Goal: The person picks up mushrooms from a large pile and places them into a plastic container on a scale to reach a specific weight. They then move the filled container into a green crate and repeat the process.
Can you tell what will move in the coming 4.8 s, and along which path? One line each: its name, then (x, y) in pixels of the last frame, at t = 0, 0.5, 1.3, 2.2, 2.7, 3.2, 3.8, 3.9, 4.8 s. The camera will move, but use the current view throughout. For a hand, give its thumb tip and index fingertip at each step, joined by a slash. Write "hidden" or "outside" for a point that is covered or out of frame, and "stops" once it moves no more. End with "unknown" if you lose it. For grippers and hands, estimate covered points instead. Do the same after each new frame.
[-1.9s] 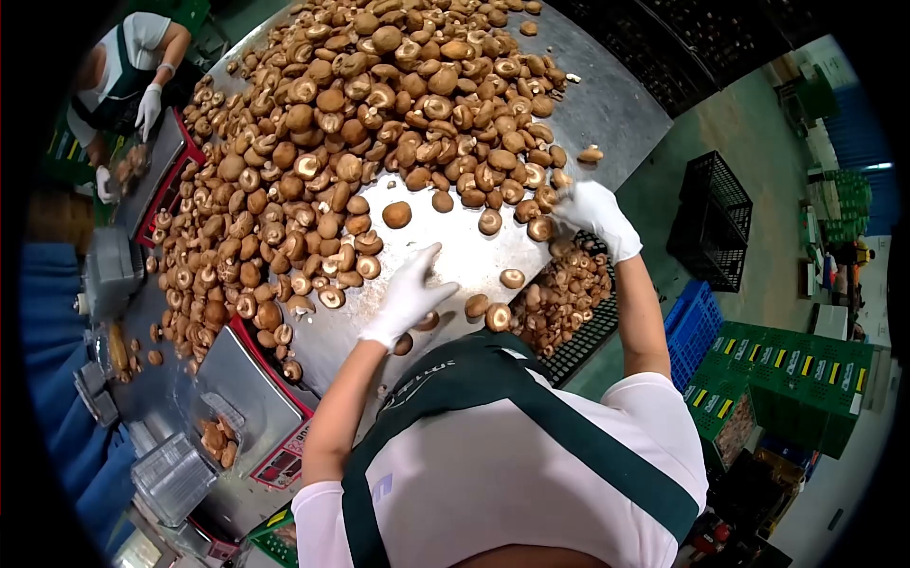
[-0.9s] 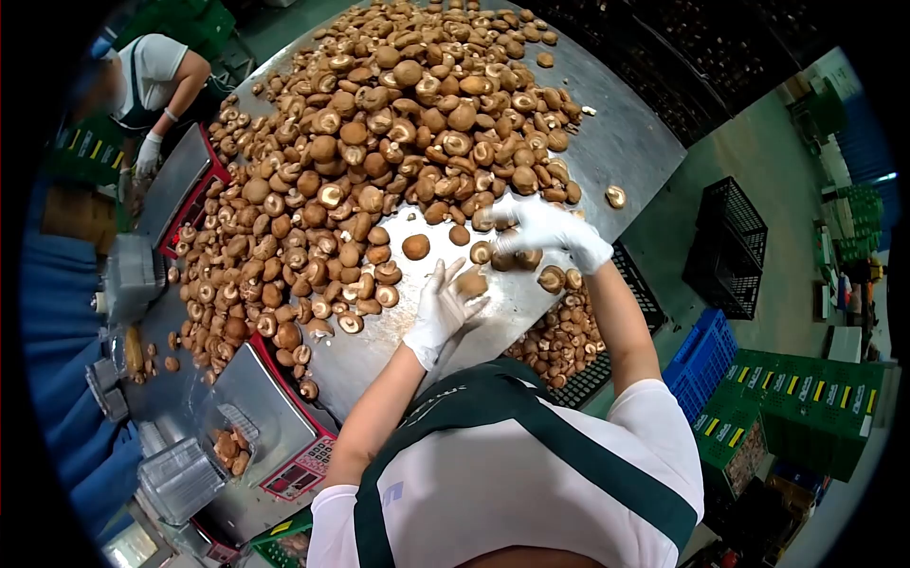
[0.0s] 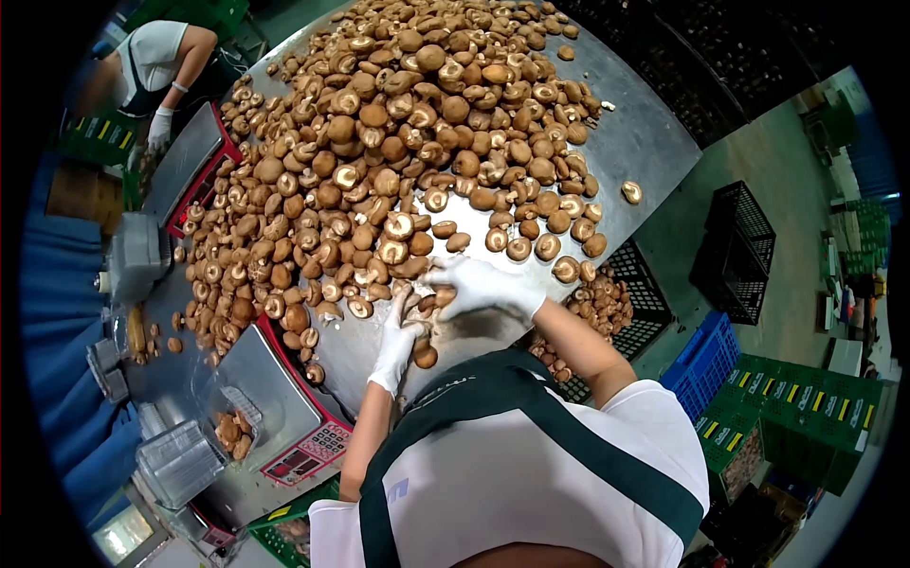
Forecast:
handful of brown mushrooms: hidden hidden hidden (432, 332) (421, 349) (405, 345) (382, 348) (377, 350) (362, 352)
left hand: (419, 329)/(408, 288) (413, 331)/(401, 291) (417, 333)/(412, 294) (436, 326)/(440, 310) (415, 328)/(428, 312) (392, 323)/(405, 313) (355, 333)/(378, 320) (349, 334)/(369, 323) (332, 335)/(354, 324)
right hand: (441, 317)/(421, 280) (483, 210)/(486, 175) (488, 166)/(494, 137) (532, 256)/(533, 236) (440, 300)/(437, 272) (418, 289)/(414, 265) (390, 287)/(380, 250) (394, 302)/(379, 267) (385, 297)/(376, 271)

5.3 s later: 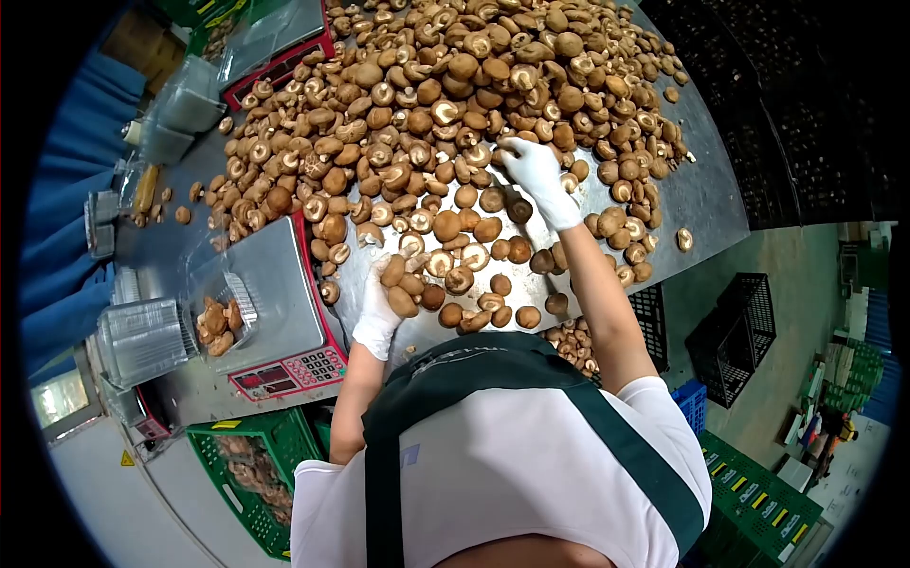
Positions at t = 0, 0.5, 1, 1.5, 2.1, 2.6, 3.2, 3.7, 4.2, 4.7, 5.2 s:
handful of brown mushrooms: (404, 287) (426, 284) (443, 280) (422, 286) (431, 283) (434, 287) (445, 284) (285, 313) (182, 330) (187, 328) (222, 309)
large brown mushroom: hidden (486, 185) (480, 221) (447, 225) stops
pale-stemmed mushroom: hidden hidden hidden hidden (566, 155) (547, 160) hidden hidden hidden hidden hidden
left hand: (380, 261)/(410, 252) (411, 248)/(449, 233) (435, 248)/(469, 232) (407, 255)/(433, 249) (421, 251)/(450, 244) (424, 253)/(455, 245) (431, 251)/(454, 249) (284, 297)/(286, 283) (178, 318)/(172, 310) (177, 318)/(184, 305) (231, 312)/(216, 285)
right hand: (497, 153)/(499, 144) (499, 177)/(483, 164) (499, 210)/(487, 196) (534, 159)/(543, 130) (555, 160)/(561, 149) (560, 164)/(558, 153) (499, 242)/(494, 225) (513, 229)/(514, 214) (480, 234)/(481, 219) (241, 321)/(243, 311) (277, 292)/(270, 255)

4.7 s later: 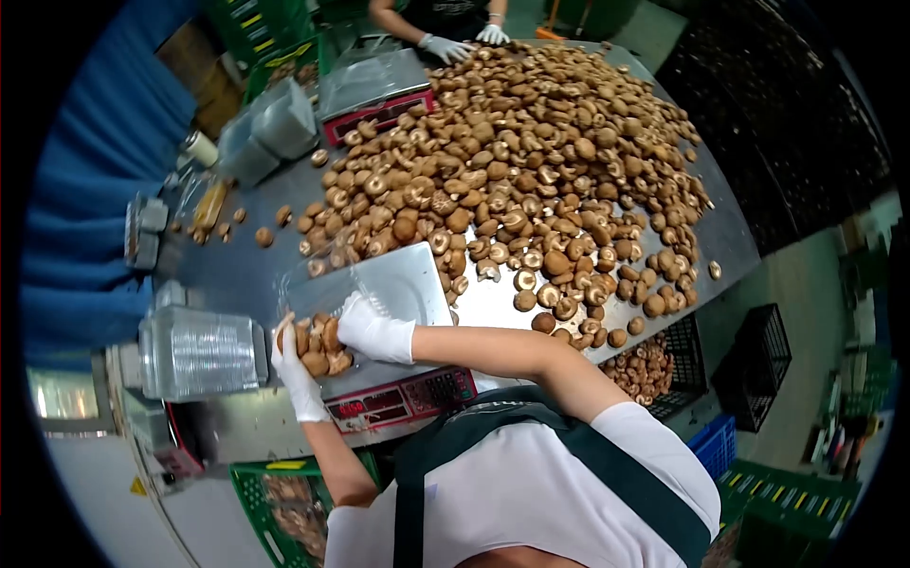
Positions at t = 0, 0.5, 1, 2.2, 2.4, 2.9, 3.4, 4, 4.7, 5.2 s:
handful of brown mushrooms: (293, 341) (357, 319) hidden hidden hidden hidden hidden hidden hidden hidden
bunch of small mushrooms: (583, 319) (583, 319) (585, 311) (667, 320) (683, 334) hidden hidden hidden hidden hidden
cluster of small mushrooms: hidden hidden hidden hidden hidden hidden (560, 246) (618, 298) (631, 328) hidden
left hand: (284, 327)/(290, 316) (365, 323)/(354, 293) (445, 315)/(441, 289) (638, 361)/(638, 304) (654, 375)/(665, 336) (584, 261)/(575, 216) (570, 257)/(544, 217) (627, 320)/(615, 272) (622, 360)/(641, 314) (643, 333)/(646, 313)
right hand: (358, 341)/(362, 331) (436, 301)/(429, 267) (557, 291)/(568, 269) (640, 290)/(636, 273) (676, 312)/(674, 302) (701, 241)/(704, 239) (669, 256)/(672, 243) (670, 270)/(673, 255) (650, 284)/(653, 272) (690, 307)/(689, 302)

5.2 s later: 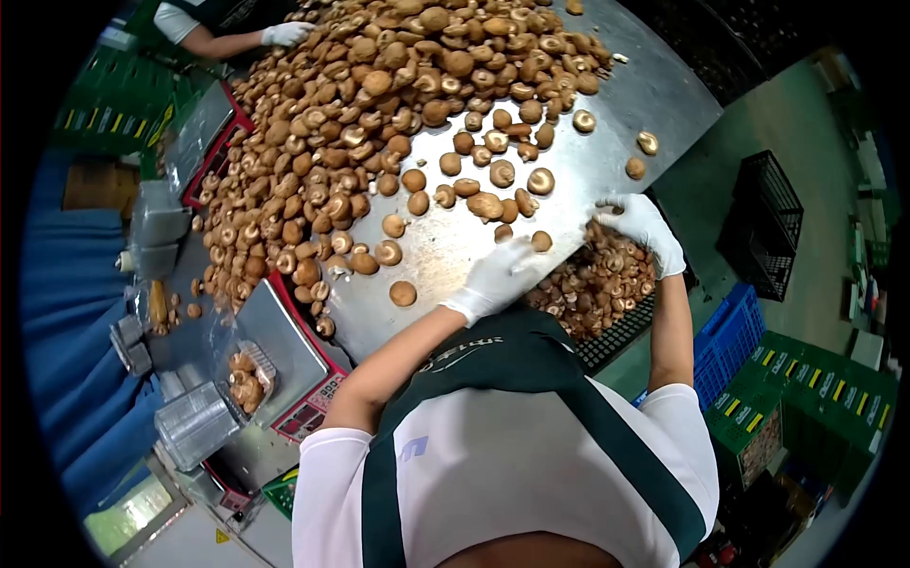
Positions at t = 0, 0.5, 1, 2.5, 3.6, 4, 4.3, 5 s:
left hand: (530, 275)/(530, 246) (437, 277)/(405, 243) (569, 303)/(582, 251) (405, 81)/(387, 46) (394, 296)/(368, 270) (385, 212)/(358, 176) (402, 272)/(385, 233) (393, 305)/(382, 305)
right hand: (596, 219)/(600, 207) (471, 230)/(459, 199) (593, 266)/(591, 248) (415, 46)/(428, 31) (467, 246)/(461, 225) (449, 162)/(450, 136) (427, 248)/(410, 218) (405, 204)/(398, 176)

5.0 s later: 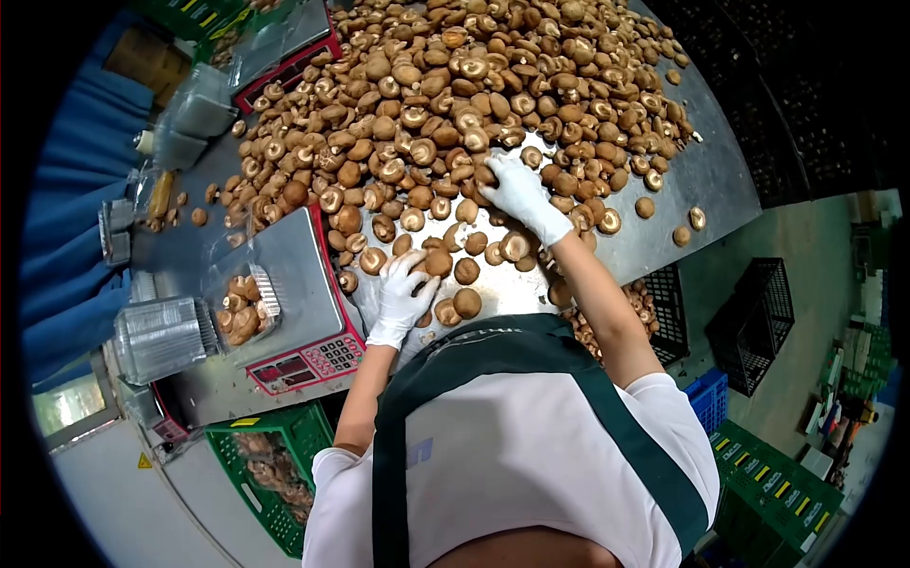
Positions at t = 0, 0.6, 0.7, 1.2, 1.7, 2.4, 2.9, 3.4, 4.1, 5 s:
handful of large brown mushrooms: hidden hidden hidden hidden (442, 239) (446, 219) (440, 235) (481, 227) (424, 250) (436, 253)
left hand: (436, 283)/(426, 279) (444, 236)/(437, 222) (449, 235)/(441, 221) (445, 223)/(436, 207) (452, 237)/(445, 220) (459, 225)/(442, 191) (438, 228)/(432, 204) (494, 240)/(466, 200) (391, 220)/(436, 213) (409, 218)/(447, 216)
right hand: (482, 190)/(484, 161) (537, 195)/(535, 177) (521, 177)/(520, 159) (470, 174)/(483, 135) (489, 145)/(498, 118) (493, 125)/(496, 107) (491, 165)/(496, 128) (494, 213)/(491, 189) (493, 122)/(490, 117) (502, 216)/(499, 193)

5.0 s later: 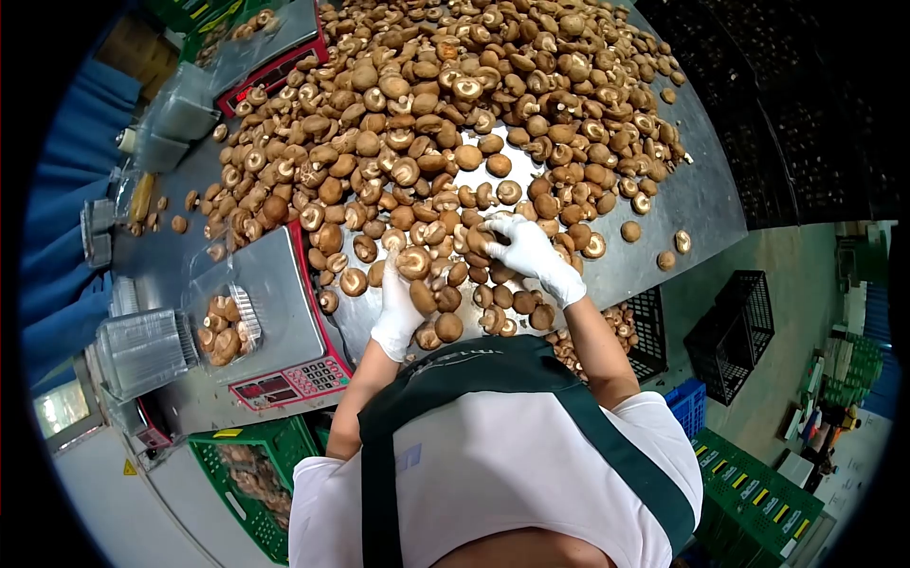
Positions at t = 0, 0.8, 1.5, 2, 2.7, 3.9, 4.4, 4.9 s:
handful of large brown mushrooms: (418, 280) (410, 286) (423, 286) (444, 290) (436, 289) (352, 301) (173, 357) (173, 332)
left hand: (391, 243)/(430, 241) (385, 252)/(433, 235) (436, 279)/(433, 260) (437, 262)/(469, 246) (422, 268)/(449, 255) (344, 290)/(348, 266) (184, 358)/(163, 345) (185, 336)/(166, 320)
right hand: (486, 242)/(484, 218) (496, 183)/(476, 181) (559, 139)/(574, 125) (537, 191)/(522, 192) (527, 166)/(540, 145) (478, 218)/(477, 204) (391, 278)/(396, 254) (234, 318)/(223, 299)

